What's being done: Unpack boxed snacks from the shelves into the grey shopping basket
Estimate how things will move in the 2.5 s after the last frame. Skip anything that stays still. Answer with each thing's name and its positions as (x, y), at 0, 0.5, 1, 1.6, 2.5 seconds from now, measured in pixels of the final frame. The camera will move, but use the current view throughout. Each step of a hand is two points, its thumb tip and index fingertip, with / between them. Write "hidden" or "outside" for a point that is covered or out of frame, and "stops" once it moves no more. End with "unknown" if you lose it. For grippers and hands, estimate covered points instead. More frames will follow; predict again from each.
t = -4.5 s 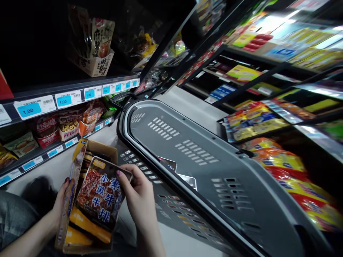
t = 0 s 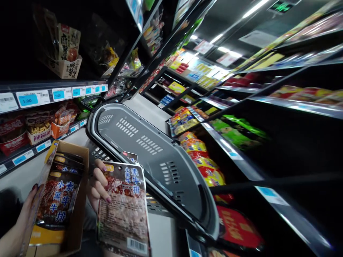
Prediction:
brown and yellow snack packet: (123, 207) (178, 200) (158, 178) hidden hidden
brown and yellow snack packet: (56, 206) (58, 203) (58, 203) (56, 202) (69, 192)
left hand: (41, 189)/(45, 185) (41, 188)/(45, 185) (43, 189)/(44, 183) (45, 185)/(56, 181) (47, 186)/(59, 184)
right hand: (131, 173)/(99, 172) (157, 177)/(143, 178) (163, 162)/(171, 168) (73, 196)/(69, 191) (89, 169)/(89, 173)

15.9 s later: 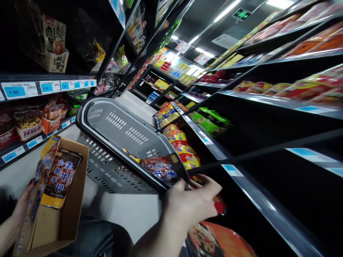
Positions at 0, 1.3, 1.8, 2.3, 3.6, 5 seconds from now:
yellow cardboard snack box: (54, 198) (55, 203) (56, 197) (54, 197) (52, 198) (60, 190)
brown and yellow snack packet: (61, 178) (84, 174) (88, 190) (122, 188) hidden hidden
left hand: (35, 182)/(46, 182) (40, 182)/(52, 178) (40, 182)/(51, 178) (36, 184)/(43, 182) (31, 182)/(42, 180) (44, 180)/(53, 182)
right hand: (180, 180)/(191, 173) (102, 152)/(105, 159) (99, 152)/(97, 152) (111, 158)/(107, 162) unknown

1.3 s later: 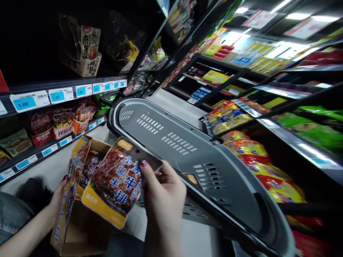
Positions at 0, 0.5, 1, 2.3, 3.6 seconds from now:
yellow cardboard snack box: (83, 203) (84, 198) (81, 197) (80, 197) (88, 192)
brown and yellow snack packet: (118, 182) (126, 202) (173, 211) hidden hidden
left hand: (71, 179)/(81, 178) (71, 180)/(80, 178) (66, 181)/(72, 180) (63, 178)/(71, 178) (74, 179)/(82, 182)
right hand: (141, 161)/(143, 169) (138, 161)/(135, 160) (155, 170)/(148, 174) unknown

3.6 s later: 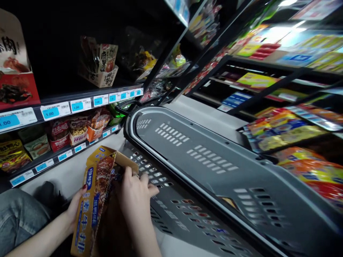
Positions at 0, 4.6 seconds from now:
yellow cardboard snack box: (103, 203) (95, 203)
left hand: (88, 187)/(97, 192) (81, 187)/(88, 181)
right hand: (127, 179)/(124, 175) outside

